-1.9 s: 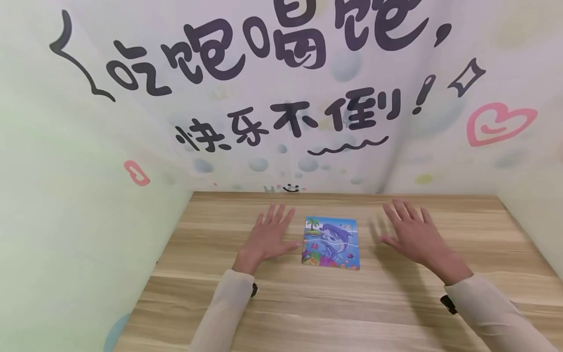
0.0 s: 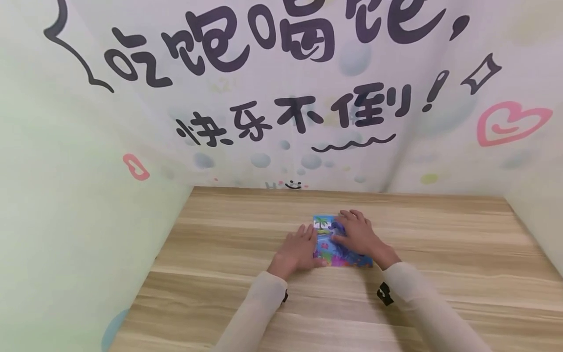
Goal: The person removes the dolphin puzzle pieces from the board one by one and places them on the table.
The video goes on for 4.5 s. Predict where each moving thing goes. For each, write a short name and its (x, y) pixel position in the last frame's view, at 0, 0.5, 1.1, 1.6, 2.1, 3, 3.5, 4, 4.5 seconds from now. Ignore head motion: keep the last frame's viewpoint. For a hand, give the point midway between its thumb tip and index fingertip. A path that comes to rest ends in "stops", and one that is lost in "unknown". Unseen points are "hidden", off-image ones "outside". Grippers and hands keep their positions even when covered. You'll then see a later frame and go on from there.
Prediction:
palm tree corner puzzle piece: (323, 225) (323, 225) (323, 225) (321, 223) (324, 221) (376, 214) (381, 223) stops
right hand: (331, 227) (328, 224) (331, 222) (329, 218) (333, 216) (381, 210) (386, 217) (384, 219) (377, 217)

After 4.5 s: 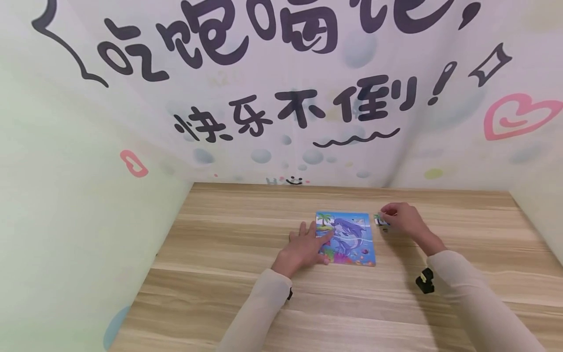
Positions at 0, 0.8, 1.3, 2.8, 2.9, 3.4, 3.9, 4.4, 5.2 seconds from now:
dolphin head edge puzzle piece: (343, 221) (343, 221) (343, 221) (343, 220) (343, 219) (343, 218) (357, 215) (376, 213) (402, 217)
right hand: (379, 214) (344, 223) (344, 223) (346, 217) (347, 217) (349, 217) (364, 214) (383, 213) (409, 216)

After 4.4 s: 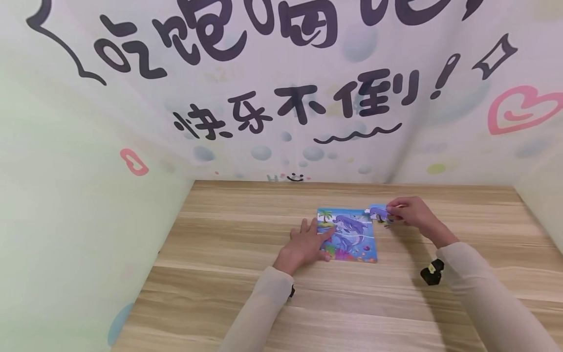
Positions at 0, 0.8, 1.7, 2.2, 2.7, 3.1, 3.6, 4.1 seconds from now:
dolphin head edge puzzle piece: (378, 210) (404, 214) (408, 217) stops
right hand: (385, 210) (412, 212) (416, 218) (414, 216) (381, 214) (363, 215) (357, 217) (360, 219)

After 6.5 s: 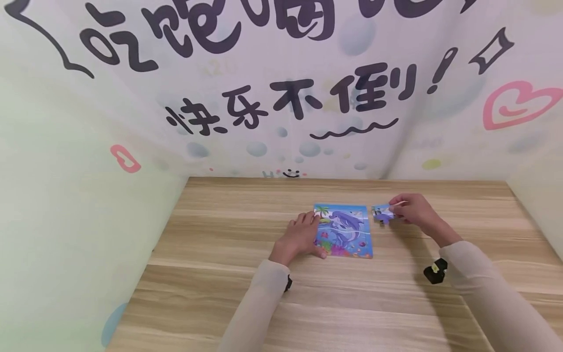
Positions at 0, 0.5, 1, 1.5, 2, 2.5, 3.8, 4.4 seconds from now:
blue sky corner puzzle piece: (383, 212) (401, 213) (414, 213) (424, 215) stops
right hand: (388, 207) (405, 208) (417, 209) (428, 210) (431, 211) (430, 211) (410, 206) (378, 211)

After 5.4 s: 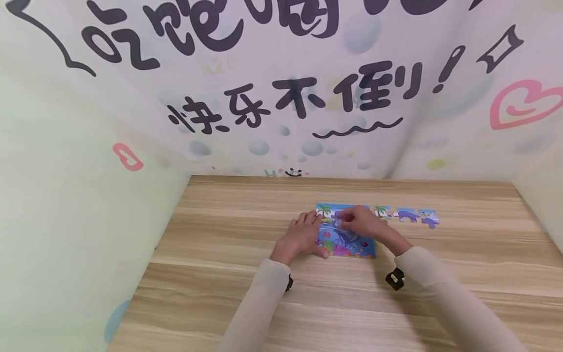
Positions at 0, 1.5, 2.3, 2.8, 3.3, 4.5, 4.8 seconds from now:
blue water edge puzzle piece: (326, 228) (327, 228) (333, 224) (360, 225) (380, 231) (385, 229) (387, 229)
right hand: (337, 221) (332, 222) (338, 216) (365, 220) (385, 228) (393, 226) (380, 224)

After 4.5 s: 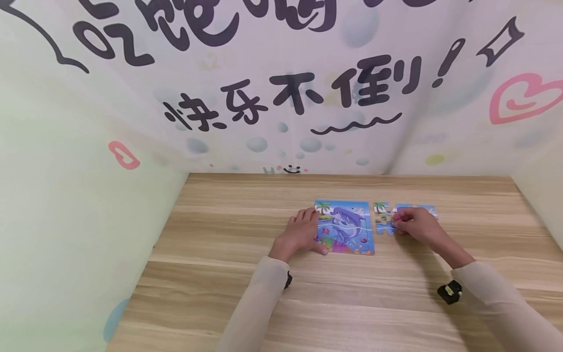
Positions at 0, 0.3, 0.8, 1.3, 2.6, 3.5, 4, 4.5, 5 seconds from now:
dolphin body puzzle piece: (344, 227) (344, 227) (344, 227) (341, 222) (357, 221) (388, 225) (404, 228) (410, 229) (410, 230)
right hand: (392, 223) (379, 220) (347, 222) (344, 223) (362, 215) (390, 220) (407, 222) (412, 224) (413, 226)

